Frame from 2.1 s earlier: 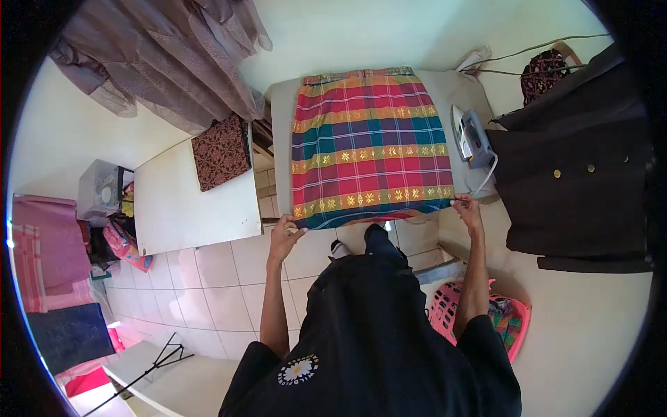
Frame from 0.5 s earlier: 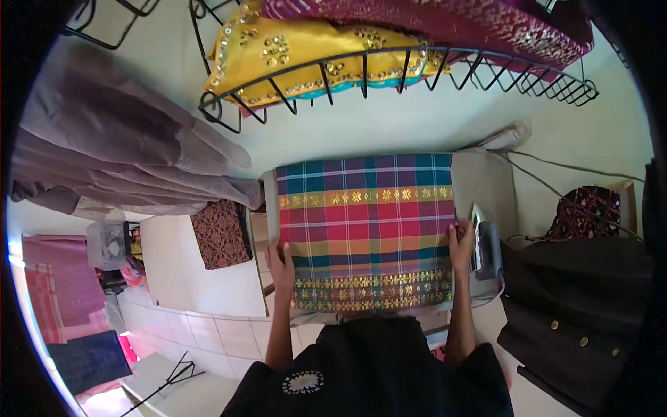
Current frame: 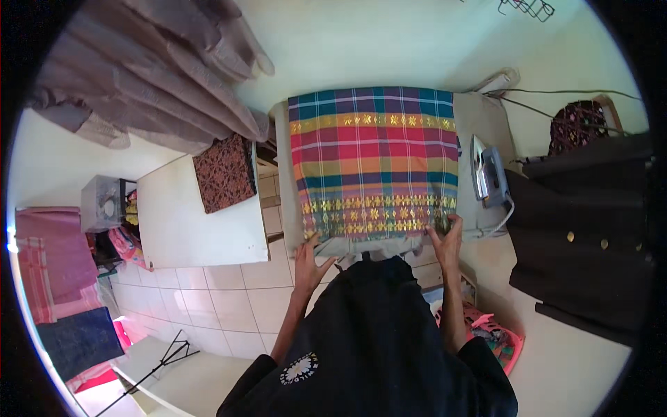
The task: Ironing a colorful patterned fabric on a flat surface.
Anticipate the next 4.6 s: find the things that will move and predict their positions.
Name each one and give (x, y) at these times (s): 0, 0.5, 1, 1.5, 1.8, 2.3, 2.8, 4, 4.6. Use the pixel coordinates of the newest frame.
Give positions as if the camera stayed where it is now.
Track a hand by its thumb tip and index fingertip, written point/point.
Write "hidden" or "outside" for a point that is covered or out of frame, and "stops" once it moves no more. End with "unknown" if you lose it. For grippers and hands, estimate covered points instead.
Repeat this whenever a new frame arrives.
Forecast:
blue and silver iron: (489, 173) (489, 173) (489, 173) (489, 173) (489, 173) (484, 169) (453, 132) (426, 125) (437, 122)
left hand: (332, 254)/(312, 231) (319, 266)/(321, 264) (297, 214)/(282, 195) (307, 146)/(286, 137) (293, 160)/(283, 159) (353, 148)/(345, 130) (386, 125)/(384, 106) (406, 119)/(402, 101) (410, 124)/(416, 108)
right hand: (432, 227)/(450, 215) (445, 255)/(447, 242) (456, 203)/(465, 190) (457, 162)/(463, 159) (452, 162)/(454, 165) (481, 159)/(497, 152) (450, 118)/(463, 118) (422, 110)/(432, 109) (439, 107)/(449, 106)

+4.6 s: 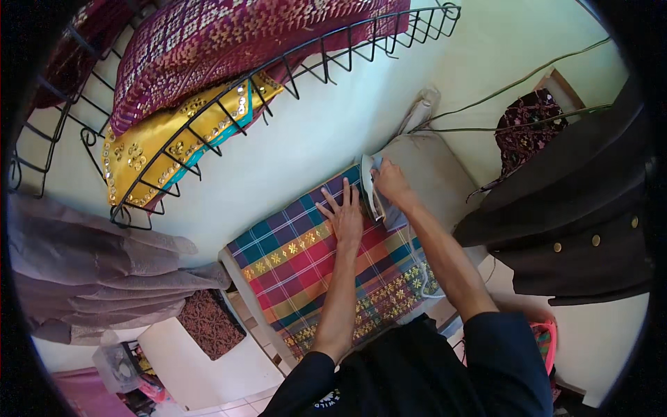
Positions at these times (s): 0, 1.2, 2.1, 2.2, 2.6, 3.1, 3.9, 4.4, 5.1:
blue and silver iron: (378, 191) (414, 259) (405, 274) (397, 290) (386, 293) (342, 318) (325, 327) (306, 297) (294, 272)
left hand: (353, 204)/(352, 185) (383, 246)/(374, 227) (329, 328)/(318, 313) (326, 330)/(313, 316) (312, 337)/(294, 327) (305, 344)/(289, 333) (303, 332)/(275, 330) (310, 327)/(284, 323) (290, 291)/(265, 282)
right hand: (373, 172)/(383, 165) (409, 244)/(420, 233) (395, 266)/(402, 247) (394, 295)/(396, 274) (379, 298)/(390, 279) (334, 325)/(339, 303) (321, 340)/(319, 318) (292, 303)/(294, 278) (275, 275)/(285, 256)

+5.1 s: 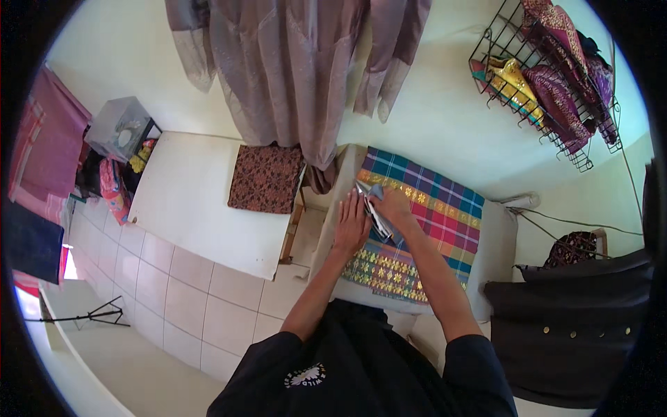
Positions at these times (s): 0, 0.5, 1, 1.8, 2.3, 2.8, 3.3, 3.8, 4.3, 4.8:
blue and silver iron: (378, 210) (382, 187) (388, 186) (403, 197) (412, 203) (428, 204) (437, 215) (449, 216) (462, 217) (466, 230)
left hand: (368, 216)/(359, 194) (372, 221)/(361, 198) (380, 175)/(374, 165) (388, 173)/(383, 157) (406, 186)/(409, 170) (421, 191)/(425, 175) (428, 191)/(424, 182) (438, 207)/(440, 190) stops
right hand: (368, 198)/(384, 195) (376, 176)/(390, 169) (382, 172)/(396, 172) (400, 178)/(413, 182) (410, 186)/(422, 188) (429, 189)/(438, 193) (441, 198)/(451, 203) (453, 204)/(462, 208) (466, 205)/(475, 210) (474, 213)/(479, 220)

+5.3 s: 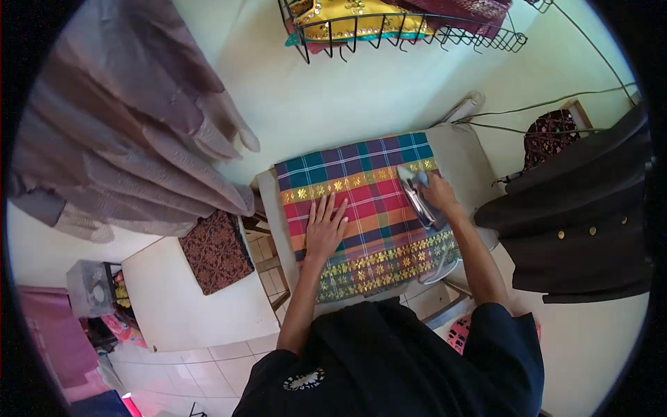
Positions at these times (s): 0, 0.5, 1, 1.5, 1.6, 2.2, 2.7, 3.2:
blue and silver iron: (421, 198) (418, 225) (323, 247) (427, 223) (427, 225) (340, 275) (444, 246) (351, 255)
left hand: (347, 217)/(345, 199) (322, 253)/(312, 236) (311, 258)/(292, 243) (317, 263)/(304, 247) (314, 264)/(300, 249) (303, 265)/(300, 250) (308, 264)/(303, 247) (313, 263)/(298, 250)
right hand: (417, 185)/(425, 179) (411, 228)/(417, 211) (310, 254)/(317, 235) (417, 220)/(427, 209) (419, 222)/(428, 210) (336, 282)/(340, 263) (438, 237)/(446, 228) (341, 259)/(348, 240)

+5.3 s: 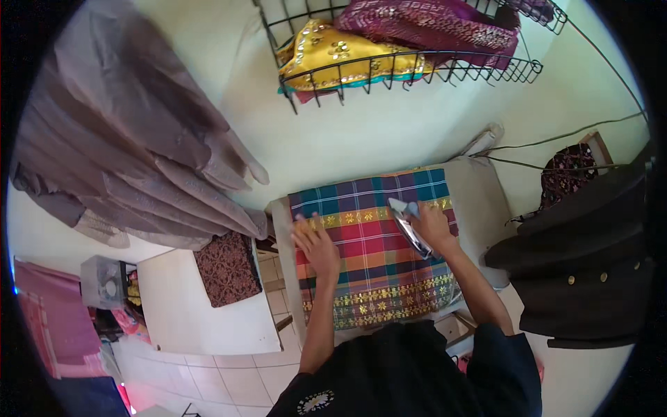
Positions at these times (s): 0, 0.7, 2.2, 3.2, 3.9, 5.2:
blue and silver iron: (414, 227) (418, 197) (427, 255) (336, 306) (468, 275) (333, 226)
left hand: (322, 236)/(313, 216) (372, 215)/(370, 198) (366, 219)/(361, 200) (293, 300)/(301, 275) (322, 291)/(315, 273) (328, 264)/(306, 249)
right hand: (409, 215)/(420, 208) (415, 183)/(427, 182) (422, 257)/(435, 248) (333, 315)/(339, 301) (466, 267)/(479, 264) (317, 228)/(331, 208)

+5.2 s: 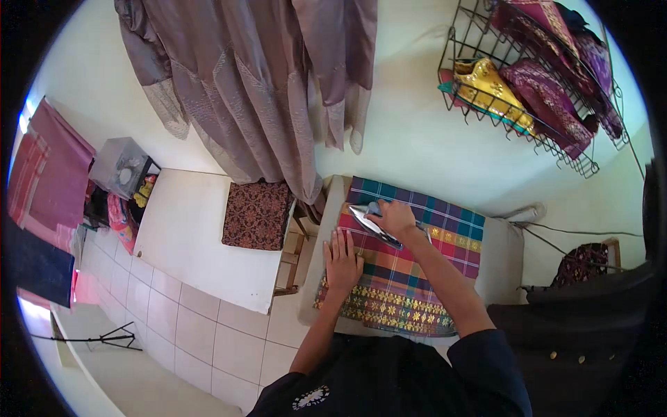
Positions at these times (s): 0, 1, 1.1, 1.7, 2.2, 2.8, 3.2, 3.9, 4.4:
blue and silver iron: (378, 223) (402, 222) (423, 226) (453, 236) (465, 241) (471, 246) (457, 269) (371, 269) (402, 300)
left hand: (357, 254)/(346, 231) (375, 213)/(365, 196) stops
right hand: (365, 217)/(383, 207) (393, 207)/(409, 207) (414, 209)/(431, 213) (452, 215)/(463, 225) (467, 223)/(477, 233) (477, 226)/(485, 237) (458, 261)/(468, 263) (360, 270)/(374, 262) (396, 306)/(409, 297)

